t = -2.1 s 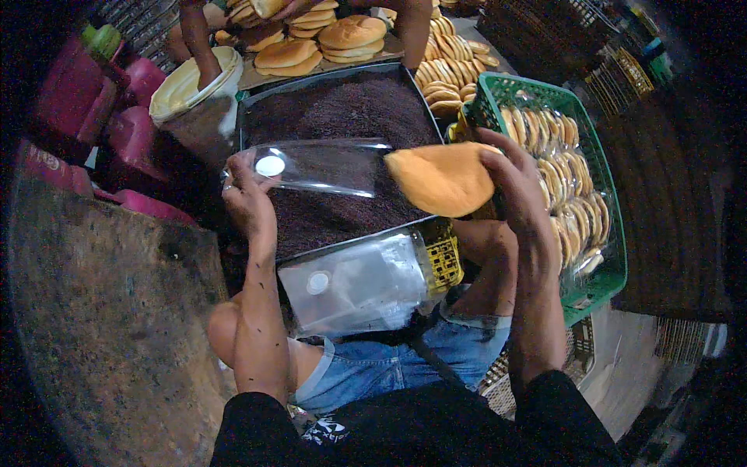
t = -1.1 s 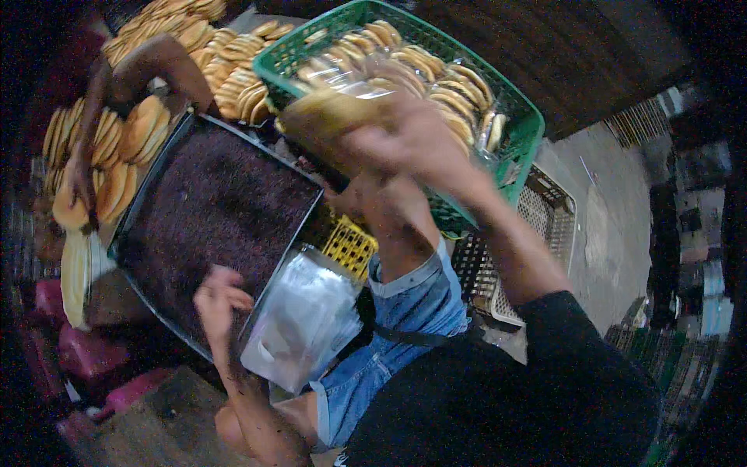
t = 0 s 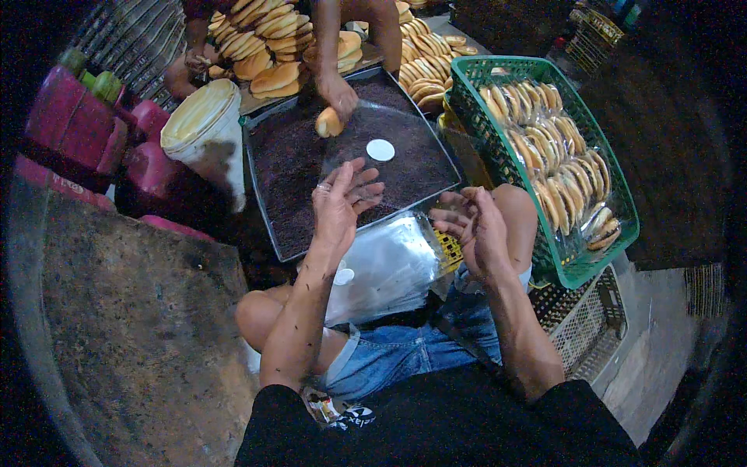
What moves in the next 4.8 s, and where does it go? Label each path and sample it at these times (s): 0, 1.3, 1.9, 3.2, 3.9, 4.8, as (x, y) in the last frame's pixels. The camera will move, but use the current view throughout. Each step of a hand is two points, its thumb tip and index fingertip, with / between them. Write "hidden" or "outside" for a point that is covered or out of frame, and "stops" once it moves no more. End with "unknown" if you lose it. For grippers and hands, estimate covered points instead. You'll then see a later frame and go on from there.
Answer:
folded golden bun: (329, 121) (406, 155) (336, 145) (590, 229) hidden hidden
clear plastic bag: (391, 163) (307, 145) (329, 151) (590, 230) hidden hidden
folded golden bun: hidden hidden hidden (243, 26) (243, 26) (347, 111)
clear plastic bag: hidden hidden hidden (377, 226) (392, 156) (230, 167)
left hand: (344, 166)/(360, 166) (225, 170)/(255, 169) (312, 161)/(303, 149) (402, 221)/(385, 242) (342, 166)/(376, 186) (188, 191)/(219, 168)
right hand: (465, 187)/(454, 189) (429, 165)/(430, 150) (384, 146)/(384, 124) (555, 233)/(580, 219) (429, 160)/(426, 169) (366, 121)/(381, 117)

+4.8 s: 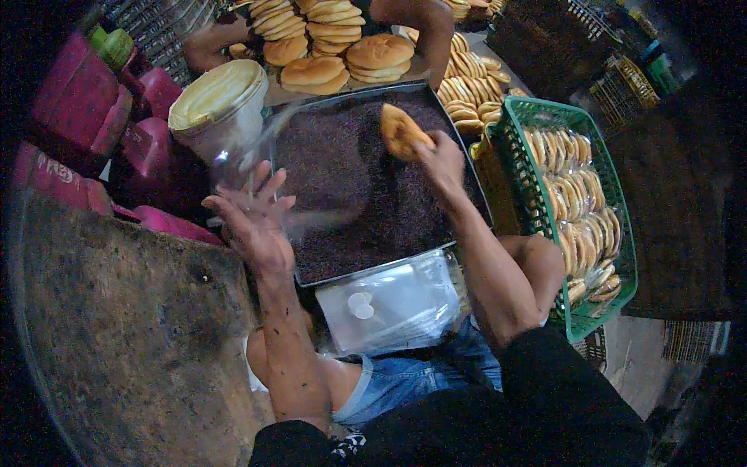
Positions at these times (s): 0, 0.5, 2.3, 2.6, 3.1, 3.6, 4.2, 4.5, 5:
beige plastic basket: (589, 350) (589, 350) (554, 387) (609, 381) (625, 249) (591, 196) (585, 200) stops
folded golden bun: (404, 133) (485, 208) hidden hidden hidden hidden hidden hidden hidden
clear plastic bag: (263, 175) (358, 181) hidden hidden hidden hidden hidden hidden hidden
clear plastic bag: hidden hidden (391, 298) (393, 290) (398, 270) (404, 258) (468, 206) (447, 186) (303, 179)
left hand: (209, 199)/(247, 172) (279, 183)/(309, 205) (394, 303)/(369, 303) (392, 282)/(369, 290) (415, 252)/(394, 270) (423, 239)/(402, 256) (400, 195)/(420, 211) (376, 189)/(400, 184) (250, 168)/(259, 186)
right hand: (414, 143)/(426, 140) (503, 187)/(498, 170) (529, 377)/(533, 379) (615, 402)/(616, 399) (630, 310)/(640, 301) (567, 237)/(597, 207) (502, 220)/(492, 217) (462, 216)/(450, 205) (378, 169)/(388, 161)

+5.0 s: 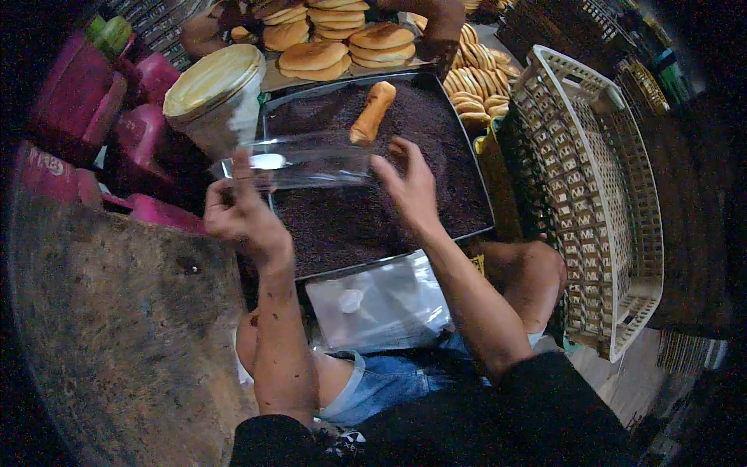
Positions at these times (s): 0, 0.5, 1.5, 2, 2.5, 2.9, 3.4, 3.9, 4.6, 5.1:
beige plastic basket: (589, 198) (589, 198) (589, 198) (589, 198) (595, 211) (592, 218) (604, 215) stops
folded golden bun: (372, 113) (434, 177) (357, 161) (697, 215) (687, 259) (632, 136) (557, 110) hidden hidden hidden
clear plastic bag: (303, 163) (307, 170) (357, 168) (695, 210) (692, 255) (635, 138) (561, 111) hidden hidden hidden
folded golden bun: hidden hidden (391, 113) (391, 113) (391, 113) (391, 113) (391, 113) (391, 113) (391, 113) (406, 127)
clear plastic bag: hidden hidden hidden hidden hidden hidden hidden (414, 258) (396, 157) (228, 214)
left hand: (247, 149)/(257, 169) (200, 188)/(232, 168) (331, 180)/(341, 165) (569, 189)/(509, 165) (581, 204)/(566, 192) (580, 177)/(545, 160) (532, 252)/(511, 223) (439, 274)/(419, 273) (311, 157)/(318, 166) (221, 190)/(233, 176)
right hand: (385, 157)/(396, 150) (455, 186)/(460, 179) (413, 214)/(441, 171) (684, 244)/(704, 230) (683, 274)/(691, 279) (639, 165)/(653, 144) (553, 112)/(563, 100) (461, 237)/(466, 217) (447, 185)/(439, 198) (410, 141)/(430, 134)

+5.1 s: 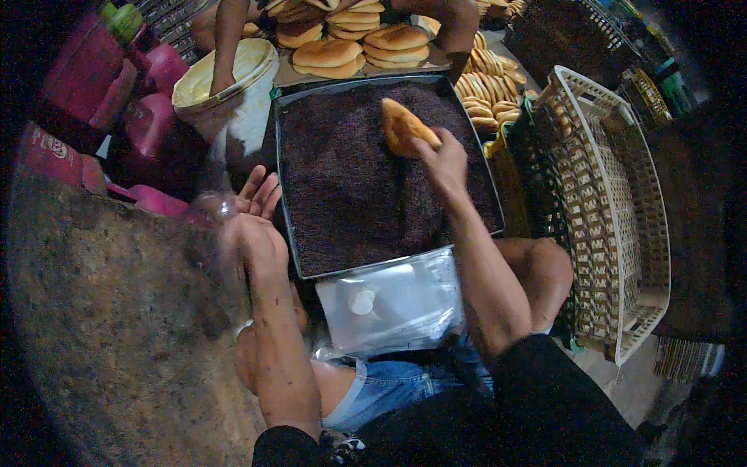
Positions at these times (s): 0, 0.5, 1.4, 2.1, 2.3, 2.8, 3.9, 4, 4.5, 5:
folded golden bun: (407, 128) (481, 208) (409, 197) (592, 139) hidden hidden hidden hidden hidden hidden
clear plastic bag: (228, 216) (360, 169) (408, 198) (592, 139) hidden hidden hidden hidden hidden hidden
folded golden bun: hidden hidden (408, 121) (408, 121) (408, 121) (408, 121) (405, 120) (423, 163) (513, 219) (405, 178)
clear plastic bag: hidden hidden hidden (428, 260) (435, 235) (476, 233) (315, 160) (302, 174) (405, 195) (405, 187)
left hand: (220, 192)/(232, 177) (276, 169)/(293, 168) (363, 186)/(372, 190) (440, 284)/(422, 291) (440, 253)/(436, 257) (401, 204)/(424, 198) (208, 196)/(233, 173) (211, 196)/(235, 174) (294, 164)/(304, 151) (354, 188)/(363, 164)
right hand: (411, 143)/(431, 136) (509, 197)/(508, 181) (421, 210)/(433, 159) (514, 179)/(516, 153) (485, 227)/(485, 222) (496, 229)/(491, 236) (414, 132)/(429, 132) (447, 164)/(455, 160) (545, 202)/(540, 177) (459, 222)/(477, 192)

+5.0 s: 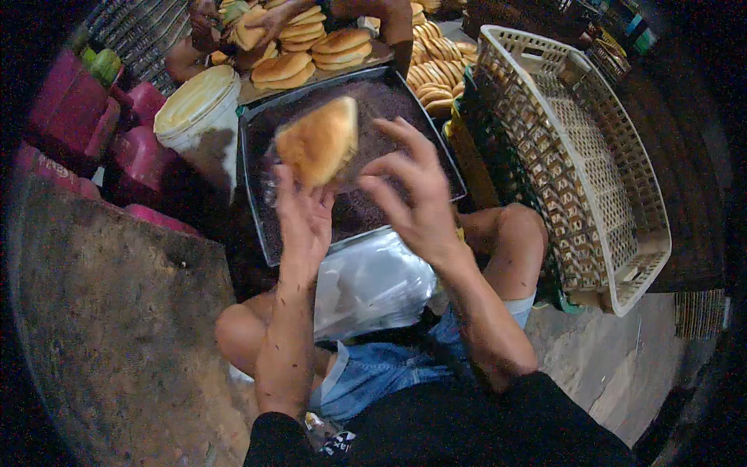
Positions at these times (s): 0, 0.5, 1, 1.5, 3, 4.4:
folded golden bun: (317, 141) (470, 10) (532, 76) (532, 76) (532, 76) hidden
clear plastic bag: (313, 146) (466, 8) (532, 76) (532, 76) (532, 76) hidden
folded golden bun: (247, 28) (247, 28) (247, 28) (247, 28) (374, 126) (507, 12)
clear plastic bag: hidden hidden (371, 282) (359, 157) (321, 125) (503, 12)
left hand: (290, 166)/(306, 149) (359, 204)/(350, 214) (393, 272)/(376, 285) (281, 166)/(307, 166) (229, 163)/(260, 134) (390, 261)/(364, 266)
right hand: (378, 171)/(387, 139) (468, 49)/(479, 26) (463, 91)/(466, 72) (418, 184)/(415, 193) (430, 113)/(428, 107) (520, 36)/(509, 30)

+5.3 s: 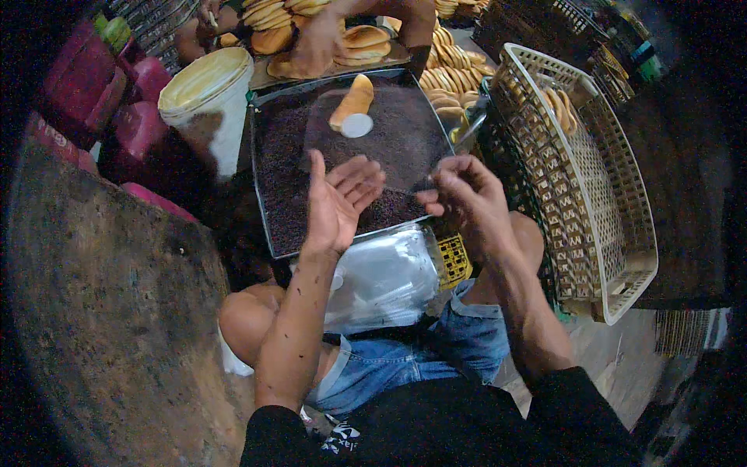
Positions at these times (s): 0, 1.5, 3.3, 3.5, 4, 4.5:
folded golden bun: (353, 102) (468, 162) (576, 115) stops
clear plastic bag: (391, 140) (326, 157) (576, 118) stops
folded golden bun: hidden (342, 105) (342, 105) (342, 105) (342, 105) (427, 135)
clear plastic bag: hidden hidden (356, 144) (371, 147) (222, 146) (284, 132)
left hand: (322, 151)/(366, 162) (224, 140)/(259, 119) (385, 192)/(384, 207) (298, 143)/(336, 147) (147, 165)/(172, 155) (189, 149)/(219, 131)
right hand: (448, 160)/(442, 168) (511, 137)/(500, 99) (409, 147)/(417, 145) (434, 154)/(430, 164) (358, 105)/(345, 90) (451, 105)/(447, 92)

